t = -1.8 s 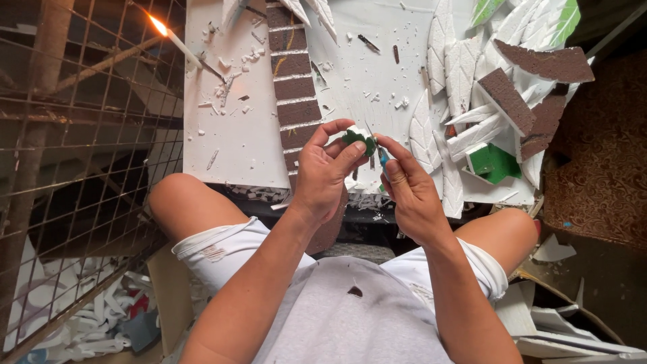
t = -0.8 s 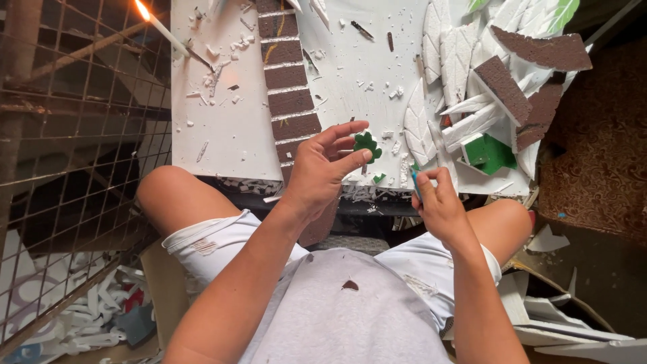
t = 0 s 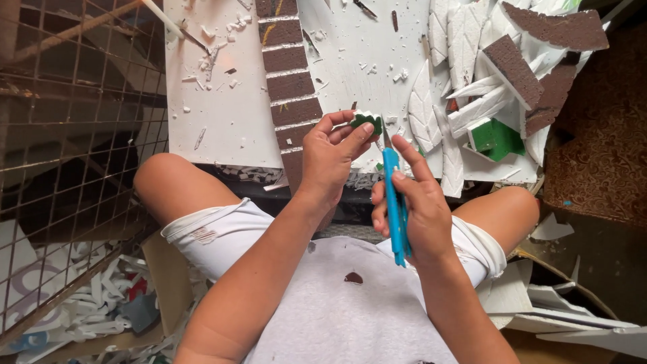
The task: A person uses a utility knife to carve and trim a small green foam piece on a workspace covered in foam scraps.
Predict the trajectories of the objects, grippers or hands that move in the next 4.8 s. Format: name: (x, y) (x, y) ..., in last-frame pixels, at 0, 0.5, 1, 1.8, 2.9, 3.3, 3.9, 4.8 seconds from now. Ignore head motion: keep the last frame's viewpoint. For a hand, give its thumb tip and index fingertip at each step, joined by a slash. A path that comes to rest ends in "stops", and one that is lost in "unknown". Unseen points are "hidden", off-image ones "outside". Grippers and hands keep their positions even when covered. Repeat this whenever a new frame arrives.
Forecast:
small green and white foam piece: (367, 124) (367, 125) (367, 129) (366, 128) (366, 129) (368, 132) (378, 144) (364, 130)
blue utility knife: (394, 196) (387, 196) (390, 193) (396, 197) (396, 196) (410, 182) (401, 152) (396, 192)
left hand: (372, 126)/(360, 114) (373, 128)/(364, 114) (376, 134)/(369, 120) (376, 133)/(366, 118) (379, 138)/(368, 121) (375, 137)/(365, 121) (386, 154)/(376, 134) (371, 136)/(365, 116)
right hand: (396, 175)/(395, 138) (391, 171)/(386, 138) (393, 169)/(388, 136) (397, 173)/(390, 138) (391, 175)/(389, 138) (410, 160)/(412, 121) (387, 131)/(383, 133) (400, 173)/(390, 146)

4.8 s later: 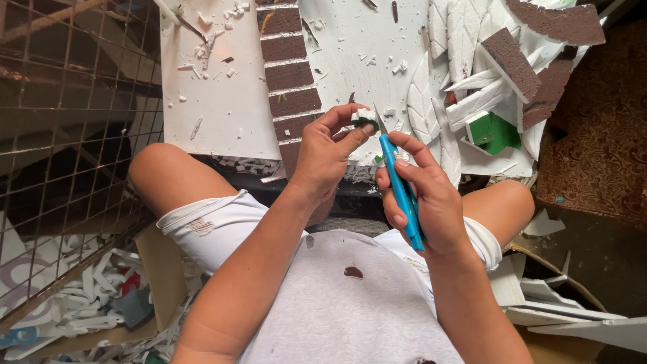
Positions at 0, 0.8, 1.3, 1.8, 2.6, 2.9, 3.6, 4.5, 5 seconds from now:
small green and white foam piece: (365, 120) (366, 123) (372, 132) (373, 128) (366, 123) (366, 123) (363, 118) (358, 101) (357, 103)
blue utility knife: (397, 182) (399, 181) (401, 179) (403, 175) (388, 188) (396, 161) (383, 161) (396, 140) (385, 162)
left hand: (372, 126)/(366, 106) (375, 132)/(373, 114) (385, 143)/(381, 125) (380, 134)/(374, 119) (376, 131)/(365, 114) (377, 129)/(365, 112) (372, 124)/(360, 107) (367, 106)/(355, 90) (368, 110)/(356, 94)
right hand: (401, 163)/(392, 136) (403, 158)/(390, 134) (403, 157)/(390, 132) (406, 155)/(399, 129) (387, 171)/(383, 142) (396, 178)/(405, 127) (378, 165)/(378, 124) (401, 153)/(402, 114) (391, 156)/(387, 119)

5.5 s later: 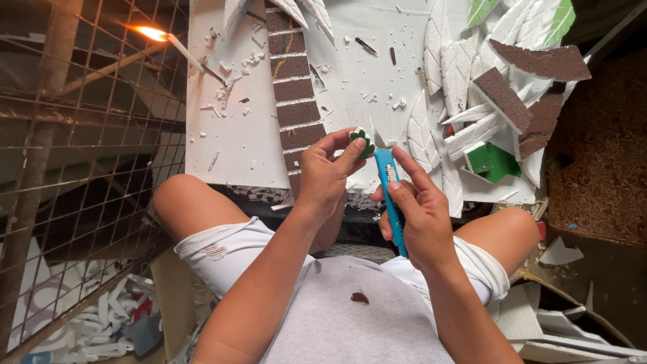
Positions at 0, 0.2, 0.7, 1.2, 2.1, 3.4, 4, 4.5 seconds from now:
blue utility knife: (390, 192) (388, 195) (386, 195) (388, 195) (391, 197) (406, 136) (396, 183) (397, 185)
left hand: (364, 138)/(359, 129) (364, 141)/(359, 129) (367, 142)/(363, 129) (369, 148)/(364, 136) (368, 146)/(364, 136) (376, 159)/(369, 144) (361, 142)/(358, 134) (364, 142)/(359, 134)
right hand: (394, 184)/(394, 148) (392, 186)/(392, 152) (390, 189)/(388, 154) (391, 188)/(389, 154) (391, 191)/(393, 156) (387, 154)/(384, 136) (393, 191)/(393, 165) (395, 194)/(392, 169)

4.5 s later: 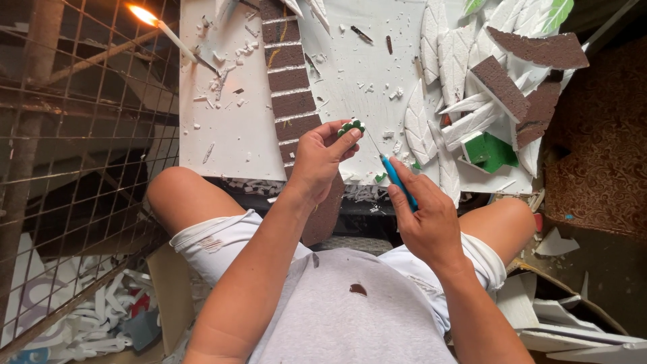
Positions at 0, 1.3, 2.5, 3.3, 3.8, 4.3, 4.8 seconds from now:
small green and white foam piece: (352, 128) (360, 130) (358, 104) (357, 98) (355, 97) (347, 95) (345, 93)
blue utility knife: (394, 175) (399, 154) (386, 133) (385, 124) (383, 122) (372, 119) (372, 118)
left hand: (360, 132)/(356, 125) (367, 133)/(364, 125) (363, 100)/(358, 95) (362, 92)/(359, 89) (359, 91)/(358, 88) (351, 90)/(349, 88) (348, 89)/(347, 87)
right hand: (392, 184)/(388, 159) (399, 162)/(399, 130) (385, 144)/(386, 116) (385, 134)/(384, 109) (383, 133)/(382, 107) (375, 130)/(373, 106) (376, 131)/(373, 107)

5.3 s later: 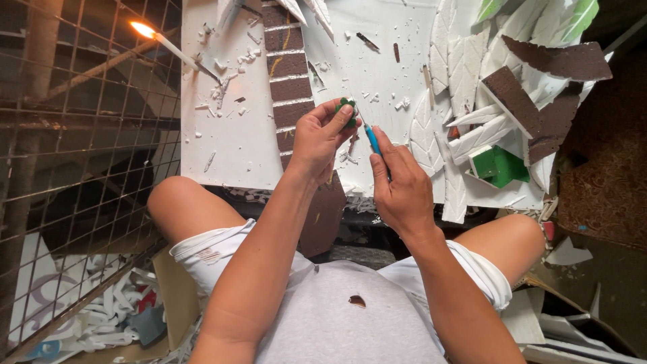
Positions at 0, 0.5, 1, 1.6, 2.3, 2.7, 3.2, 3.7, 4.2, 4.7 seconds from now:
small green and white foam piece: (347, 110) (354, 117) (366, 140) (355, 134) (356, 108) (356, 108) (355, 108) (354, 107) (355, 108) (370, 119)
blue utility knife: (373, 142) (381, 131) (392, 135) (398, 173) (384, 147) (372, 140) (371, 148) (370, 138) (365, 140) (414, 151)
left hand: (349, 106)/(350, 103) (357, 114)/(357, 109) (369, 141)/(366, 127) (365, 140)/(359, 123) (352, 111)/(357, 100) (354, 112)/(356, 103) (352, 110)/(351, 102) (353, 111)/(351, 104) (349, 108)/(348, 100) (368, 124)/(366, 112)
right hand: (375, 155)/(373, 129) (383, 144)/(382, 116) (387, 125)/(381, 130) (400, 186)/(398, 154) (384, 169)/(389, 142) (373, 159)/(377, 133) (374, 171)/(377, 145) (370, 159)/(375, 133) (365, 163)/(370, 136) (397, 166)/(394, 150)

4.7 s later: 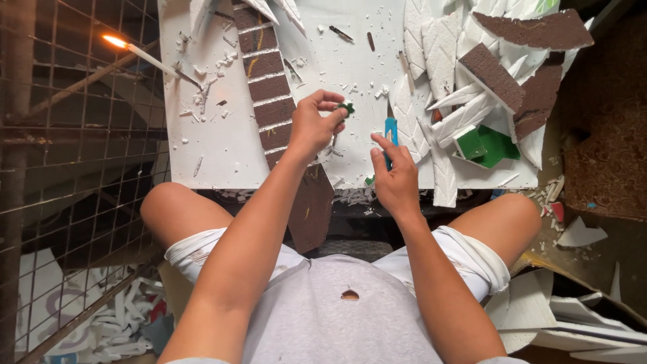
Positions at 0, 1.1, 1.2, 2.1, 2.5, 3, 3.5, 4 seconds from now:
small green and white foam piece: (346, 108) (340, 125) (338, 124) (336, 122) (334, 121) (331, 122) stops
blue utility knife: (390, 134) (385, 149) (380, 153) (353, 157) (358, 157) (371, 163) (363, 172) (364, 170)
left hand: (344, 113)/(342, 101) (346, 130)/(341, 118) (344, 128)/(338, 117) stops
right hand: (374, 151)/(371, 135) (385, 161)/(395, 122) (379, 172)/(386, 129) (360, 178)/(351, 135) (365, 176)/(359, 136) (374, 166)/(372, 136) (367, 171)/(364, 139) (371, 168)/(364, 139)

